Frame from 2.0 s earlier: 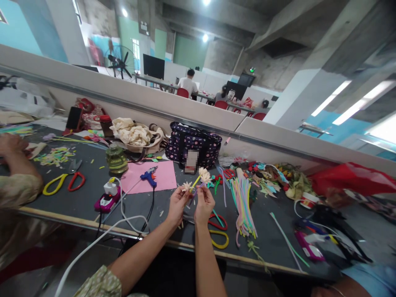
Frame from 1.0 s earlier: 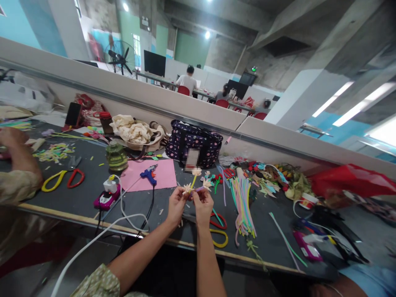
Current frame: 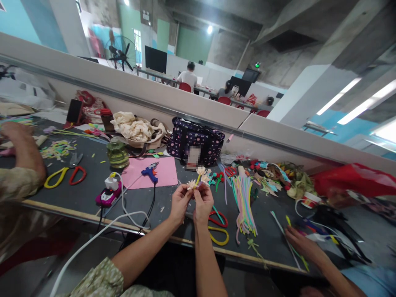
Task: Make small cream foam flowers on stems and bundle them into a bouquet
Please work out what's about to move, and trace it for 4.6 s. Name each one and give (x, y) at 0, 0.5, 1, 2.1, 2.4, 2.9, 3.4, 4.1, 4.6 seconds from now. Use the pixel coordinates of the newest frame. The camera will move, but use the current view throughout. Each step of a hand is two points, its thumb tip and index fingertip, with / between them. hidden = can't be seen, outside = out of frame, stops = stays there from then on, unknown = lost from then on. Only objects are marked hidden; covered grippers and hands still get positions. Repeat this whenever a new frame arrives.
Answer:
bunch of cream foam flowers on stems: (197, 182) (195, 180) (194, 182) (196, 182) (194, 180) (188, 178) (187, 176) (190, 177) (199, 186)
left hand: (193, 191)/(190, 190) (191, 187)/(189, 186) (192, 189)/(189, 188) (195, 190)/(193, 191) (194, 188)/(193, 188) (187, 184)/(187, 186) (189, 183)/(187, 184) (190, 184)/(189, 184) (196, 192)/(195, 196)
right hand: (196, 190)/(199, 187) (193, 191)/(195, 191) (193, 191)/(195, 191) (196, 190)/(198, 193) (194, 189)/(195, 190) (195, 187)/(195, 184) (196, 181)/(196, 181) (192, 184)/(193, 182) (195, 186)/(195, 186)

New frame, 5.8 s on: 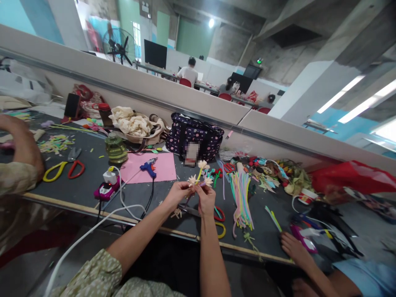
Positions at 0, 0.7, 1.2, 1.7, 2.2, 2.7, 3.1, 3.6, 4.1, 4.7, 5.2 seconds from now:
bunch of cream foam flowers on stems: (198, 179) (195, 179) (188, 178) (171, 172) (178, 170) (179, 172) (180, 175) (185, 175) (190, 161) (191, 165) (193, 168)
lilac pipe cleaner: (223, 181) (223, 181) (223, 181) (223, 181) (223, 181) (223, 176) (239, 180) (189, 204) (188, 171) (188, 169) (190, 171)
left hand: (196, 190)/(195, 190) (197, 185)/(196, 185) (189, 182)/(188, 184) (172, 178)/(171, 179) (177, 177)/(176, 179) (180, 178)/(178, 179) (182, 180)/(180, 181) (185, 186)/(184, 184) (189, 168)/(188, 168) (188, 169)/(188, 171) (191, 172)/(189, 173)
right hand: (196, 185)/(197, 185) (192, 190)/(191, 188) (215, 195)/(212, 197) (232, 197)/(231, 198) (227, 191)/(225, 190) (225, 190)/(221, 189) (243, 181)/(241, 177) (195, 205)/(191, 204) (193, 175)/(191, 172) (192, 176)/(192, 173) (193, 176)/(192, 177)

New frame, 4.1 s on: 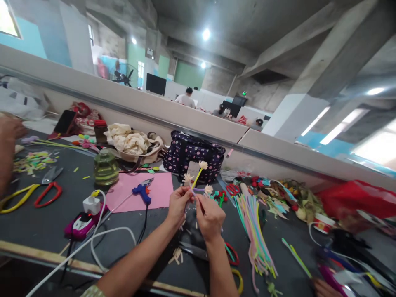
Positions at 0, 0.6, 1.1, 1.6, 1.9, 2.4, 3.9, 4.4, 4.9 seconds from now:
bunch of cream foam flowers on stems: (195, 182) (194, 187) (197, 191) (198, 191) (198, 190) (192, 190) (200, 196) (202, 201) (202, 198)
left hand: (194, 191)/(192, 191) (192, 192)/(191, 195) (195, 196)/(192, 197) (194, 198)/(193, 193) (194, 197)/(194, 197) (192, 193)/(190, 195) (197, 202)/(195, 207) (197, 206)/(196, 212) (196, 202)/(195, 207)
right hand: (199, 200)/(196, 196) (197, 202)/(196, 197) (198, 201)/(196, 202) (197, 200)/(196, 203) (197, 201)/(195, 202) (196, 199)/(194, 197) (198, 204)/(199, 204) (198, 207)/(198, 207) (199, 202)/(202, 205)

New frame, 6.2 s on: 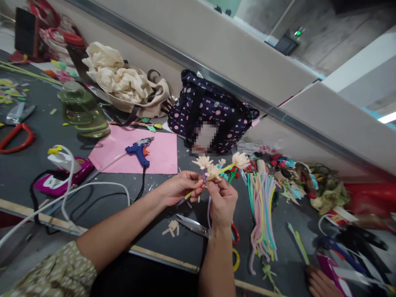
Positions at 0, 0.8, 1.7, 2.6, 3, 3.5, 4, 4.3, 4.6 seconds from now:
lilac pipe cleaner: hidden hidden hidden (239, 212) (237, 209) (253, 210) (247, 210) (239, 210) (238, 208)
left hand: (206, 184)/(202, 187) (206, 178)/(204, 174) (208, 182)/(205, 178) (204, 182)/(200, 179) (205, 178)/(199, 173) (200, 176)/(197, 172) (201, 186)/(199, 181) (204, 180)/(201, 176) (205, 178)/(203, 176)
right hand: (208, 182)/(206, 183) (206, 180)/(209, 176) (209, 178)/(209, 182) (208, 180)/(203, 178) (206, 178)/(204, 176) (217, 180)/(213, 176) (215, 181)/(209, 179) (209, 182)/(206, 181) (207, 180)/(204, 179)

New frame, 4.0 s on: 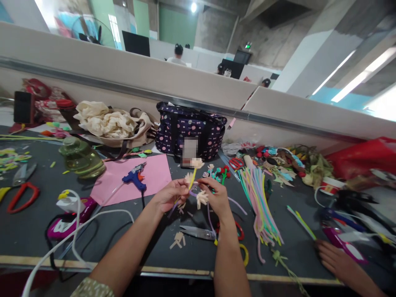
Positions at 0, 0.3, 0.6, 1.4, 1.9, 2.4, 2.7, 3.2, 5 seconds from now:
bunch of cream foam flowers on stems: (193, 181) (197, 177) (202, 177) (193, 179) (196, 184) (193, 180) (196, 178) (195, 174) (183, 172)
left hand: (190, 192)/(190, 189) (192, 186)/(190, 184) (193, 185)/(192, 183) (190, 183)/(188, 185) (188, 190)/(184, 191) (189, 187)/(187, 185) (191, 186)/(189, 184) (188, 183)/(192, 183) (184, 176)/(183, 178)
right hand: (202, 185)/(197, 185) (198, 187)/(195, 187) (196, 186)/(194, 186) (200, 184)/(196, 185) (199, 187)/(198, 188) (193, 190)/(194, 186) (194, 186)/(195, 187) (193, 184)/(191, 183) unknown

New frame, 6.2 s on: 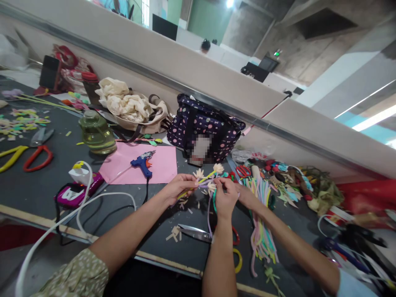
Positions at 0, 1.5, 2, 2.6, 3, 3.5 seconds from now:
right hand: (226, 182)/(221, 183) (202, 186)/(203, 187) (203, 185)/(204, 185) (202, 184)/(201, 183) stops

